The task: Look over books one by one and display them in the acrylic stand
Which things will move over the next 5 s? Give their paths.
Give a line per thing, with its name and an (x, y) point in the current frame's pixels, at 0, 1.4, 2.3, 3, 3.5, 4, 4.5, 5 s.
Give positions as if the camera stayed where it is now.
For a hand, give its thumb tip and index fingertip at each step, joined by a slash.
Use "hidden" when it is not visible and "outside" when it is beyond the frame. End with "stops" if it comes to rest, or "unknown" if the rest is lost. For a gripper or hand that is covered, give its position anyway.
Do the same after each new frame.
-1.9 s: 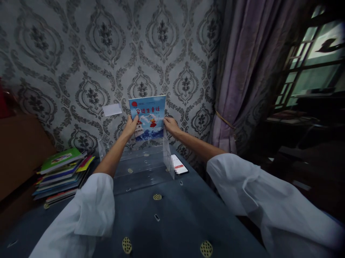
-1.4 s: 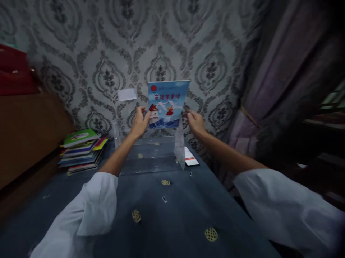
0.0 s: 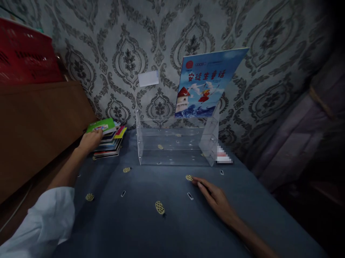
green Journey to the West book: (101, 128) (106, 166) (113, 194) (157, 210) (169, 208) (172, 210) stops
left hand: (103, 136)/(101, 134) (100, 188)/(110, 170) (114, 171)/(114, 164) (151, 179)/(149, 170) (148, 178)/(150, 171) (151, 182)/(154, 175) (169, 180)/(176, 174) (174, 177)/(182, 172)
right hand: (198, 184)/(190, 179) (196, 189)/(188, 185) (196, 190)/(188, 187) (192, 194)/(185, 188) (192, 197)/(184, 186) (188, 191)/(179, 183) (188, 193)/(180, 183) (188, 194)/(180, 185)

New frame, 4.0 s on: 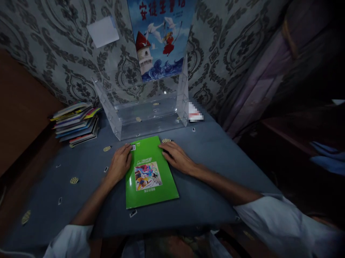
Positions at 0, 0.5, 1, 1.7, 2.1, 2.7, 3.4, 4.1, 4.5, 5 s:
green Journey to the West book: (149, 170) (148, 170) (148, 171) (131, 178) (128, 177) (128, 176) (129, 175) (127, 176) (128, 175) (127, 179)
left hand: (130, 153)/(134, 146) (147, 147)/(153, 140) (151, 143)/(159, 137) (155, 158)/(161, 158) (158, 164)/(156, 155) (157, 163)/(153, 155) (156, 158)/(152, 159) (156, 161)/(154, 160) (157, 163)/(154, 158) (129, 164)/(127, 155)
right hand: (163, 152)/(156, 147) (163, 153)/(156, 147) (163, 154)/(156, 149) (161, 168)/(160, 176) (169, 147)/(162, 145) (166, 150)/(159, 146) (169, 148)/(161, 142) (168, 151)/(158, 145) (162, 160)/(158, 160) (154, 169)/(151, 162)

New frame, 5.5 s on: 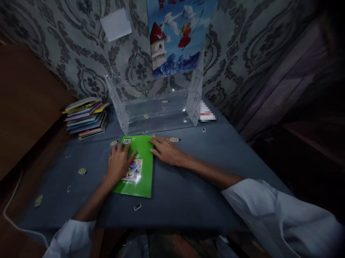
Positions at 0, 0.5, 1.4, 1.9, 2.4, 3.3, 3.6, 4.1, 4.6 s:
green Journey to the West book: (135, 165) (136, 165) (137, 162) (137, 159) (137, 160) (138, 157) (137, 159) stops
left hand: (134, 152)/(130, 145) (131, 152)/(129, 145) (140, 191)/(146, 171) (140, 167)/(143, 152) (145, 140)/(150, 135) (149, 168)/(155, 157) (151, 192)/(156, 175) (151, 189)/(157, 175) (149, 186)/(157, 175)
right hand: (151, 150)/(148, 142) (152, 150)/(149, 141) (152, 150)/(149, 141) (153, 149)/(149, 142) (153, 149)/(149, 142) (153, 148)/(148, 141) (153, 149)/(148, 142) (156, 167)/(147, 160) (157, 171)/(147, 163)

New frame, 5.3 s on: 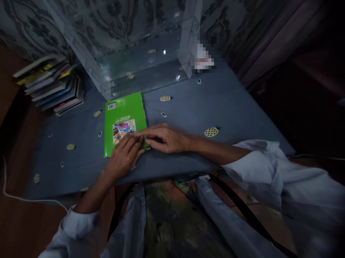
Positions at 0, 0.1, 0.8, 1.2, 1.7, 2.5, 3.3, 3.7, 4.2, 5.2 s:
left hand: (143, 149)/(147, 138) (143, 149)/(147, 138) (133, 158)/(126, 135) (123, 137)/(119, 119) (113, 118)/(111, 107) (109, 163)/(111, 148) (140, 107)/(141, 95) (147, 130)/(151, 114) (126, 129)/(130, 116) (122, 130)/(121, 120)
right hand: (147, 140)/(133, 135) (146, 142)/(132, 138) (145, 149)/(144, 153) (146, 149)/(144, 153) (146, 147)/(146, 152) (146, 147)/(146, 153) (146, 146)/(154, 152) (146, 145)/(151, 152) (134, 135)/(130, 134) (128, 112)/(135, 96)

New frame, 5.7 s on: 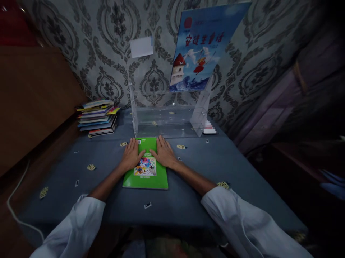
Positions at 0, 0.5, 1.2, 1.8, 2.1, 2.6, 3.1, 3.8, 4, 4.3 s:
left hand: (144, 150)/(138, 140) (143, 150)/(138, 140) (155, 151)/(156, 142) (159, 149)/(162, 141) (159, 149)/(163, 142) (162, 162)/(165, 148) (164, 190)/(172, 176) (140, 155)/(134, 145) unknown
right hand: (149, 149)/(156, 138) (146, 172)/(153, 155) (148, 172)/(152, 155) (149, 172)/(151, 158) (149, 171)/(153, 155) (157, 159)/(164, 145) (167, 150)/(165, 143) (156, 167)/(158, 154) stops

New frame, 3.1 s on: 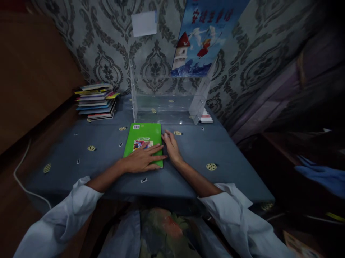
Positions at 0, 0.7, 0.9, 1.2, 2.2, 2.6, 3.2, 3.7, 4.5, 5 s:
green Journey to the West book: (143, 145) (144, 146) (144, 147) (144, 147) (164, 136) (167, 146) (166, 145) (166, 146) (166, 148) (165, 144)
left hand: (160, 167)/(168, 157) (139, 139)/(134, 129) unknown
right hand: (165, 133)/(163, 128) (154, 150)/(156, 138) (154, 150)/(156, 138) (154, 150)/(155, 138) (181, 131)/(174, 125) (180, 139)/(171, 135) (181, 138)/(173, 135) (182, 132)/(177, 124) (183, 130)/(182, 121) (183, 130)/(182, 121)

